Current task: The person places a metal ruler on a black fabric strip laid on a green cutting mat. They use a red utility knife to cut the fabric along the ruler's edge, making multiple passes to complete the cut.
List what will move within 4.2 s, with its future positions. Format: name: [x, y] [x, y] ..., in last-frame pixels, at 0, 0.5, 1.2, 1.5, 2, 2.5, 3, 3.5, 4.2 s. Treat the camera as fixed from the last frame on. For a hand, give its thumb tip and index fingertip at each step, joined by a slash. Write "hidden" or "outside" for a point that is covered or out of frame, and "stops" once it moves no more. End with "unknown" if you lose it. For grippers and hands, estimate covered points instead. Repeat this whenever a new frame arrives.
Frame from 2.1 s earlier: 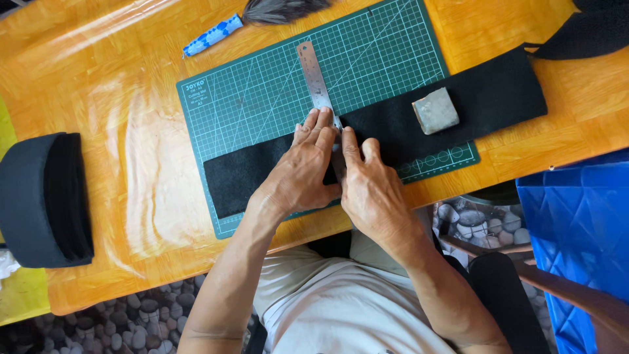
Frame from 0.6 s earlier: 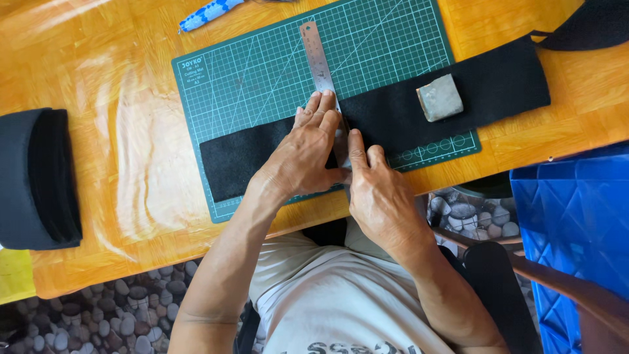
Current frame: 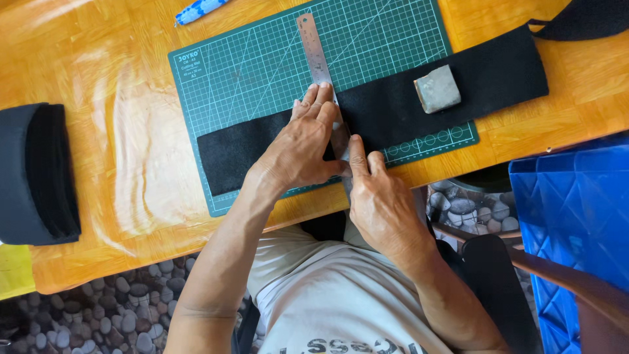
red utility knife: [350, 145] [354, 158] [358, 170] [358, 173] [361, 177] [381, 180] [391, 173] [395, 167] [387, 161]
left hand: [351, 178]/[333, 120] [354, 179]/[335, 116] [355, 181]/[336, 115] [354, 180]/[335, 116] [348, 175]/[337, 122] [348, 174]/[337, 116] [351, 173]/[338, 120] [355, 162]/[338, 113] [356, 174]/[334, 110]
right hand: [364, 190]/[356, 137] [362, 199]/[359, 151] [366, 210]/[365, 164] [368, 215]/[365, 167] [373, 221]/[368, 173] [377, 209]/[386, 161] [378, 199]/[402, 151] [365, 189]/[404, 139] [357, 192]/[399, 138]

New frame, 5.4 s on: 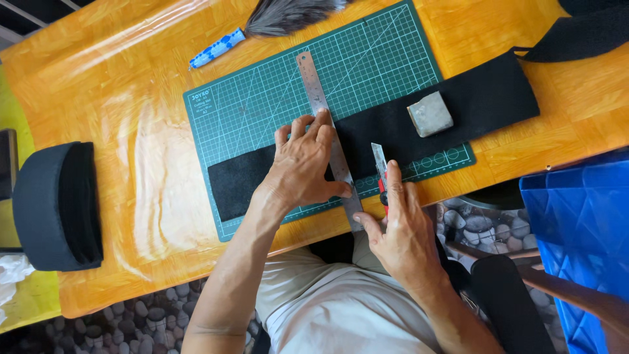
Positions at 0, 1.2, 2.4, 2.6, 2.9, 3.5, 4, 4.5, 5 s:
red utility knife: [382, 183] [383, 183] [350, 150] [345, 151] [340, 148] [340, 154] [345, 167] [350, 184] [355, 193]
right hand: [355, 216]/[391, 162] [355, 214]/[390, 160] [350, 172]/[353, 131] [344, 174]/[348, 132] [346, 183]/[342, 134] [352, 192]/[346, 142] [359, 207]/[349, 157] [366, 227]/[356, 176] [372, 240]/[360, 187]

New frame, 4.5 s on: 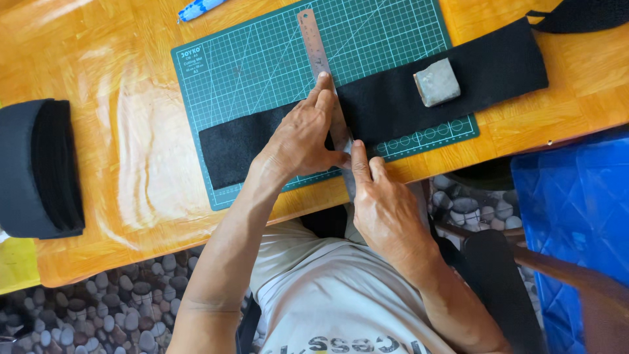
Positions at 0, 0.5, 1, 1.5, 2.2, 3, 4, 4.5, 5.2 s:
red utility knife: [353, 151] [357, 161] [358, 165] [360, 172] [433, 82] outside [372, 1] [374, 2] outside
right hand: [367, 196]/[359, 143] [372, 210]/[363, 154] [374, 210]/[365, 158] [374, 220]/[366, 167] [412, 103]/[466, 40] outside outside outside outside

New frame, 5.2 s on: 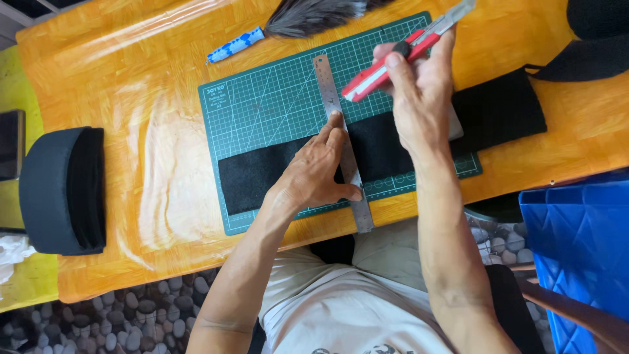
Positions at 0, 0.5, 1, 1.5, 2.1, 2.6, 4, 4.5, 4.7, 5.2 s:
red utility knife: [404, 54] [370, 168] [361, 160] [350, 153] [351, 156] [354, 165] [362, 191] [365, 195] stops
right hand: [397, 56]/[446, 14] [364, 175]/[367, 140] [356, 168]/[358, 133] [349, 171]/[351, 133] [354, 180]/[354, 142] [360, 192]/[357, 152] [367, 225]/[364, 183] [368, 231]/[366, 188] [369, 232]/[367, 190] [370, 237]/[368, 195]

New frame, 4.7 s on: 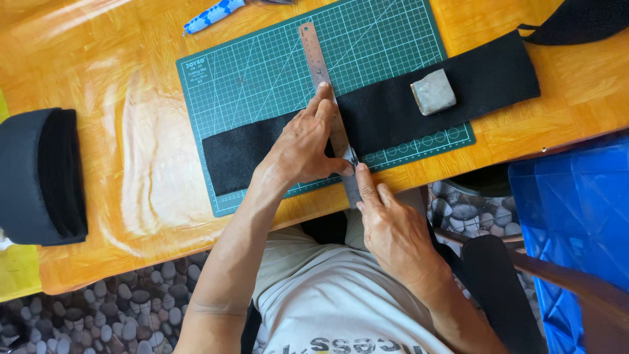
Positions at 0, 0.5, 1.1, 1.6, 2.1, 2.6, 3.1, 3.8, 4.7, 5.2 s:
red utility knife: [357, 171] [359, 174] [362, 179] [385, 164] [380, 160] [380, 160] [376, 156] [348, 133] [341, 122] [343, 133]
left hand: [354, 177]/[333, 113] [356, 179]/[335, 113] [349, 176]/[332, 117] [350, 177]/[331, 122] [348, 177]/[332, 117] [345, 176]/[332, 117] [345, 178]/[329, 99] [348, 176]/[333, 108] [343, 172]/[333, 113] [343, 174]/[333, 113]
right hand: [361, 207]/[358, 164] [363, 212]/[360, 169] [365, 219]/[365, 175] [357, 195]/[396, 135] [354, 194]/[388, 132] [354, 193]/[388, 132] [366, 177]/[385, 130] [343, 145]/[346, 106] [343, 150]/[342, 108] [349, 165]/[345, 122]

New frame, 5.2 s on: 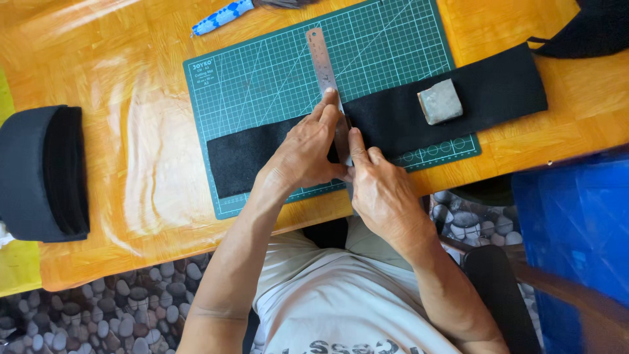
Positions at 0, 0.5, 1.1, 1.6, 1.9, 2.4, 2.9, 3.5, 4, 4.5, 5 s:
red utility knife: [350, 140] [354, 148] [356, 157] [358, 164] [358, 167] [360, 173] [362, 178] [361, 181] [363, 183] [366, 184] [382, 184]
right hand: [354, 172]/[352, 129] [360, 185]/[357, 141] [361, 195]/[360, 150] [363, 201]/[362, 155] [363, 203]/[363, 159] [366, 214]/[365, 169] [368, 217]/[366, 173] [369, 220]/[366, 178] [381, 227]/[371, 181] [373, 228]/[371, 184] [358, 221]/[389, 161]

